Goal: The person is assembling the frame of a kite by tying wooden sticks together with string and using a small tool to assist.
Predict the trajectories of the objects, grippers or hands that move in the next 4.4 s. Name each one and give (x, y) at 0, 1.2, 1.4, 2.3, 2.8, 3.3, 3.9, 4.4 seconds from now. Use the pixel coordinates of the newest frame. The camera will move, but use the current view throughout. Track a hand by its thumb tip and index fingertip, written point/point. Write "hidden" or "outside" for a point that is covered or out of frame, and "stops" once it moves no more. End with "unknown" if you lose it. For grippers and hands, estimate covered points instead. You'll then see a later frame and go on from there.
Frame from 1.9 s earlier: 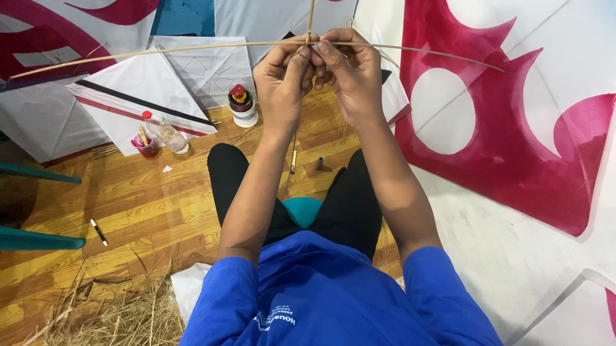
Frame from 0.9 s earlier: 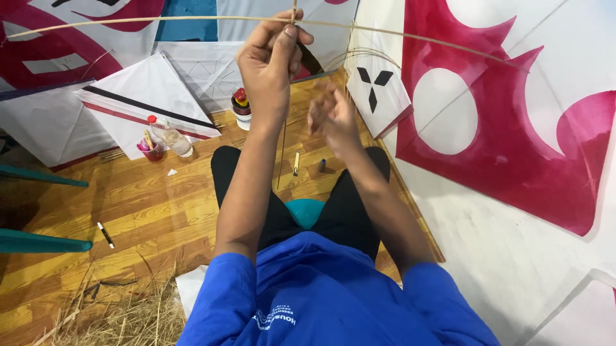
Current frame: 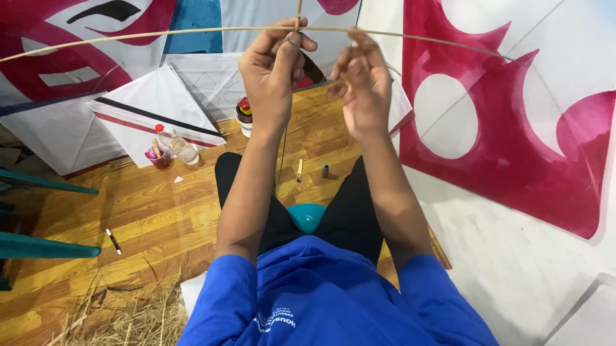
crossed bamboo stick kite frame: (297, 29) (299, 35) (300, 35) (282, 31) (289, 51) (300, 78) (274, 43) (304, 84)
left hand: (293, 35)/(304, 32) (295, 41)/(305, 40) (296, 40)/(305, 34) (279, 39)/(290, 31) (286, 53)/(298, 58) (299, 79)/(305, 81) (297, 31)/(280, 46) (305, 83)/(297, 85)
right hand: (350, 65)/(349, 34) (365, 43)/(355, 34) (363, 45)/(356, 31) (324, 117)/(317, 111) (337, 105)/(333, 84) (344, 100)/(334, 97) (385, 101)/(383, 100) (310, 83)/(309, 80)

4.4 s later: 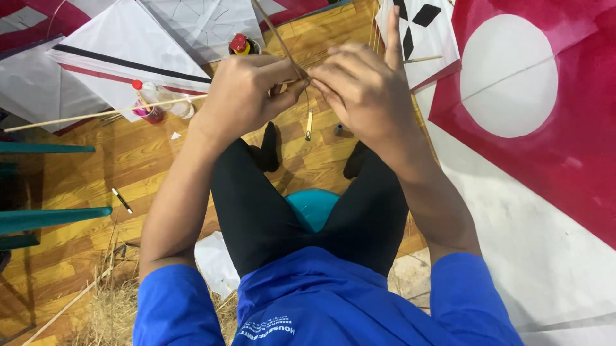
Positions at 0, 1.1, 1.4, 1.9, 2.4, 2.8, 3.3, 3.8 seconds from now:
crossed bamboo stick kite frame: (304, 79) (301, 72) (303, 64) (261, 35) (281, 69) (271, 69) (301, 74) (281, 97)
left hand: (305, 80)/(293, 83) (301, 72)/(293, 82) (304, 65)/(300, 74) (266, 34)/(268, 38) (278, 67)/(279, 70) (272, 65)/(268, 75) (301, 69)/(300, 75) (279, 94)/(280, 96)
right hand: (314, 74)/(312, 71) (317, 98)/(320, 78) (316, 93)/(311, 80) (369, 66)/(368, 59) (438, 135)/(436, 134) (431, 170)/(423, 177) (412, 161)/(410, 162) (422, 161)/(418, 164)

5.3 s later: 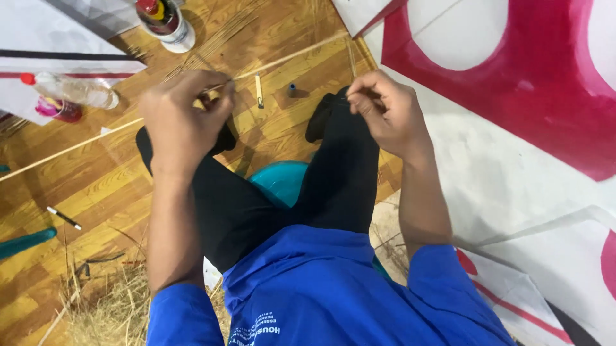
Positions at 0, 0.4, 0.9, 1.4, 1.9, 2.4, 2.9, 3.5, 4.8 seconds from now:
crossed bamboo stick kite frame: (229, 82) (265, 96) (275, 105) (275, 108) (275, 109) (275, 110) (275, 105) (236, 91) (176, 5)
left hand: (225, 84)/(227, 88) (265, 99)/(261, 102) (275, 110)/(270, 108) (274, 114)/(274, 113) (271, 112)/(272, 116) (272, 113)/(276, 114) (275, 109)/(272, 112) (234, 95)/(231, 102) (178, 13)/(180, 17)
right hand: (352, 96)/(349, 95) (297, 110)/(292, 95) (280, 103)/(284, 103) (281, 110)/(280, 105) (279, 108)/(280, 106) (280, 107)/(283, 103) (282, 104)/(282, 98) (333, 57)/(328, 47) (267, 64)/(266, 65)

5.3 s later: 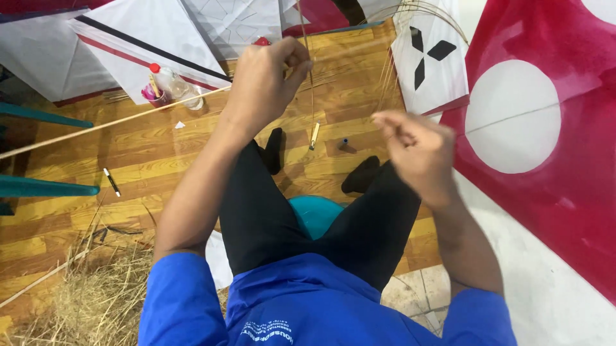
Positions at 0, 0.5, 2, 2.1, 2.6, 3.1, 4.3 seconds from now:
crossed bamboo stick kite frame: (310, 67) (333, 111) (295, 85) (306, 96) (359, 137) (347, 99) (306, 82)
left hand: (307, 62)/(303, 64) (334, 112)/(331, 110) (290, 83)/(291, 87) (304, 97)/(303, 96) (355, 139)/(351, 141) (344, 102)/(347, 97) (295, 83)/(301, 87)
right hand: (382, 122)/(376, 115) (451, 15)/(445, 21) (408, 106)/(409, 97) (429, 80)/(428, 73) (383, 61)/(373, 60) (334, 123)/(330, 122) (406, 125)/(405, 117)

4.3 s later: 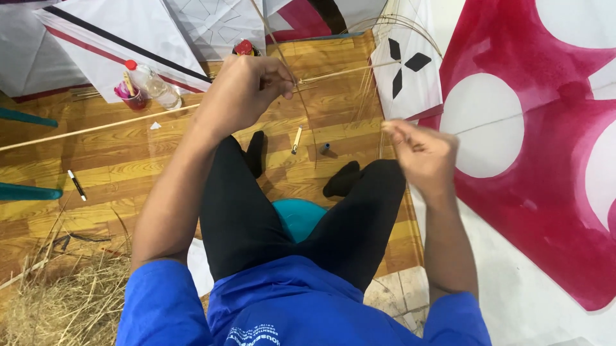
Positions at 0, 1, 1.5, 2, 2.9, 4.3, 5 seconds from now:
crossed bamboo stick kite frame: (296, 83) (277, 40) (255, 18) (270, 52) (328, 92) (300, 76) (275, 28)
left hand: (285, 83)/(291, 88) (266, 45)/(273, 42) (246, 22)/(247, 41) (262, 58)/(259, 74) (324, 95)/(332, 86) (294, 78)/(300, 62) (269, 35)/(274, 41)
right hand: (391, 129)/(390, 120) (378, 120)/(373, 111) (315, 141)/(309, 135) (400, 86)/(400, 79) (328, 113)/(320, 111) (355, 164)/(352, 158) (379, 131)/(372, 125)

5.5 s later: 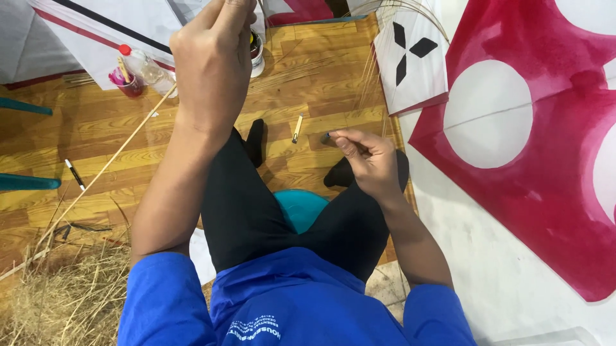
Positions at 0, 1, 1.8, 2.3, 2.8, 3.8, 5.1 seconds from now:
crossed bamboo stick kite frame: (241, 10) (361, 130) (302, 33) (316, 80) (358, 125) (280, 34) (330, 60)
left hand: (235, 18)/outside (356, 133)/(364, 125) (290, 38)/(295, 4) (300, 80)/(312, 59) (354, 125)/(366, 119) (264, 43)/(275, 9) (329, 67)/(334, 36)
right hand: (338, 140)/(333, 133) (376, 41)/(373, 41) (321, 163)/(316, 163) (461, 60)/(465, 52) (367, 59)/(363, 57) (353, 140)/(349, 137) (306, 136)/(303, 141)

